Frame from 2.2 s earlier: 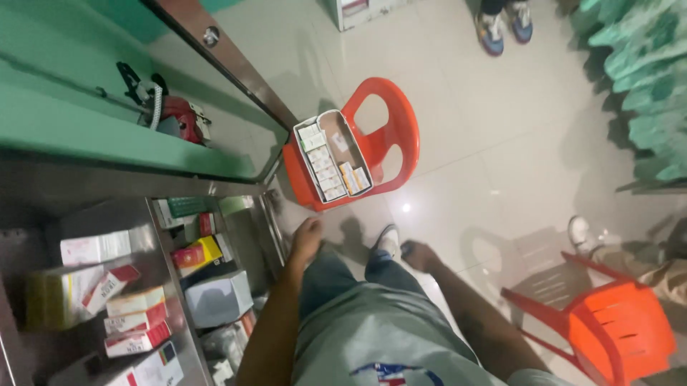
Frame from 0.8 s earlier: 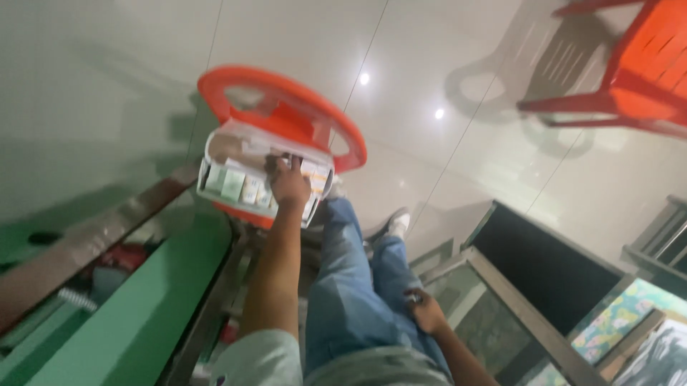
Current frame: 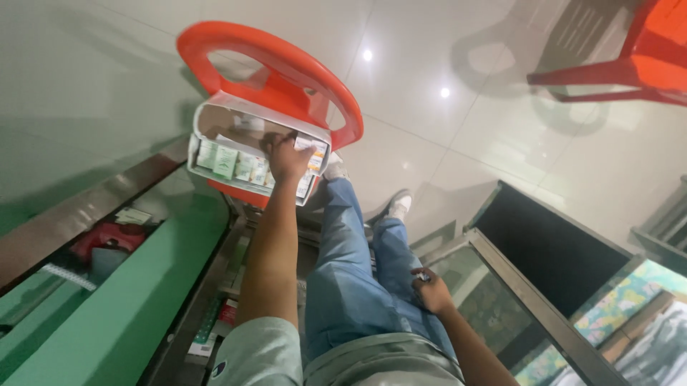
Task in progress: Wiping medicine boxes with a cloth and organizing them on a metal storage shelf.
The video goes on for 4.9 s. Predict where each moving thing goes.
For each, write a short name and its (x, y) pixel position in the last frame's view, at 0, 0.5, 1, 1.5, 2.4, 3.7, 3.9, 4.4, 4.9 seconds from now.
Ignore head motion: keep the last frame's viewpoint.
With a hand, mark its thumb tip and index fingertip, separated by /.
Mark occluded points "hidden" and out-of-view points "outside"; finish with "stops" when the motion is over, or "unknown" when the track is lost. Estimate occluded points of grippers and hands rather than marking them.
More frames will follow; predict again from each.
blue and white patterned cloth: (420, 277) (428, 260) (479, 329) outside outside outside outside outside outside
white and orange medicine box: (305, 146) (313, 198) (401, 262) (436, 305) (448, 347) (456, 349) (473, 378) (472, 381) (467, 382)
left hand: (315, 147)/(296, 140) (314, 210)/(304, 192) (426, 281)/(432, 267) (479, 346)/(472, 335) outside outside outside outside outside
right hand: (412, 283)/(409, 273) (417, 261)/(421, 256) (484, 343)/(486, 316) outside outside outside outside outside outside

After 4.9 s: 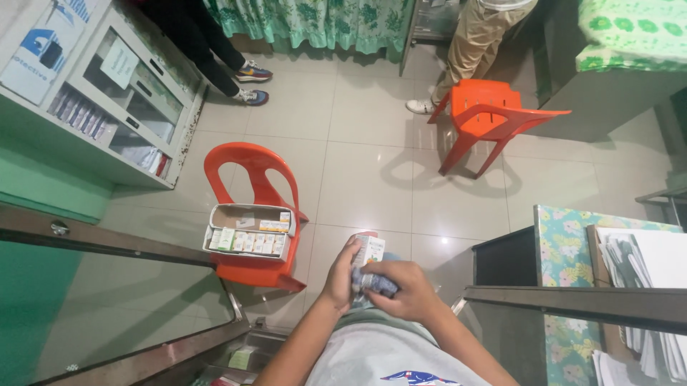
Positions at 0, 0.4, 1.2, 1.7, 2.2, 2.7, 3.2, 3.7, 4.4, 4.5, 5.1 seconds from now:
blue and white patterned cloth: (375, 283) (378, 277) (377, 269) (377, 271) (375, 277) (383, 265) (394, 251) (380, 264) (388, 255) (377, 268) (388, 253)
right hand: (370, 288)/(364, 270) (369, 285)/(369, 264) (366, 276)/(368, 254) (364, 277)/(366, 257) (367, 283)/(365, 264) (372, 271)/(375, 251) (384, 257)/(388, 238) (369, 273)/(370, 252) (373, 262)/(378, 243) (366, 275)/(367, 256) (376, 263)/(381, 246)

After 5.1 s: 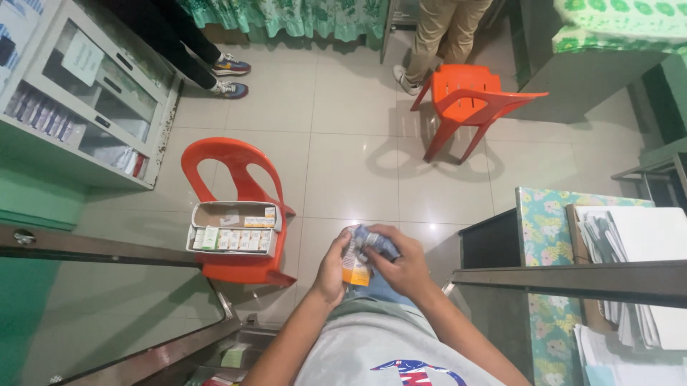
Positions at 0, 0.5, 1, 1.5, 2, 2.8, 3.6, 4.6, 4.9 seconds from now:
blue and white patterned cloth: (376, 242) (378, 239) (372, 251) (365, 262) (375, 246) (361, 263) (374, 247) (362, 261) (365, 259)
white and orange medicine box: (356, 259) (361, 255) (356, 255) (350, 243) (354, 254) (345, 241) (352, 260) (344, 254) (345, 255)
left hand: (348, 234)/(361, 229) (352, 232)/(366, 225) (348, 234)/(360, 224) (338, 226)/(345, 213) (346, 231)/(358, 220) (336, 225)/(344, 216) (346, 234)/(353, 230) (331, 233)/(348, 224) (336, 233)/(347, 226)
right hand: (364, 253)/(367, 235) (370, 246)/(372, 227) (364, 258)/(362, 240) (354, 267)/(351, 249) (364, 255)/(364, 235) (350, 268)/(349, 250) (363, 253)/(364, 234) (355, 267)/(352, 250) (356, 266)/(353, 249)

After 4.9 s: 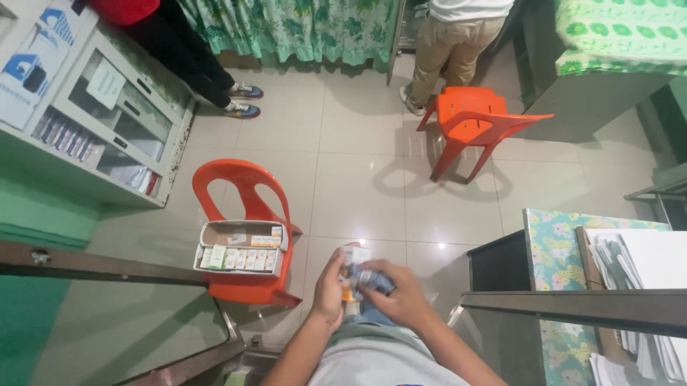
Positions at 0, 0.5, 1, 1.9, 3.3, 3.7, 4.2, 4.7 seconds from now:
blue and white patterned cloth: (370, 279) (369, 282) (367, 285) (373, 277) (362, 282) (368, 274) (375, 265) (374, 268)
left hand: (342, 254)/(353, 247) (343, 259)/(358, 247) (341, 252)/(360, 243) (352, 244)/(367, 246) (333, 243)/(353, 246) (350, 250)/(365, 256) (349, 252)/(361, 255) (344, 252)/(359, 252)
right hand: (361, 286)/(359, 269) (361, 288)/(359, 272) (361, 288)/(358, 272) (362, 285)/(362, 266) (351, 292)/(350, 274) (356, 283)/(357, 264) (365, 272)/(365, 255) (365, 275)/(363, 259)

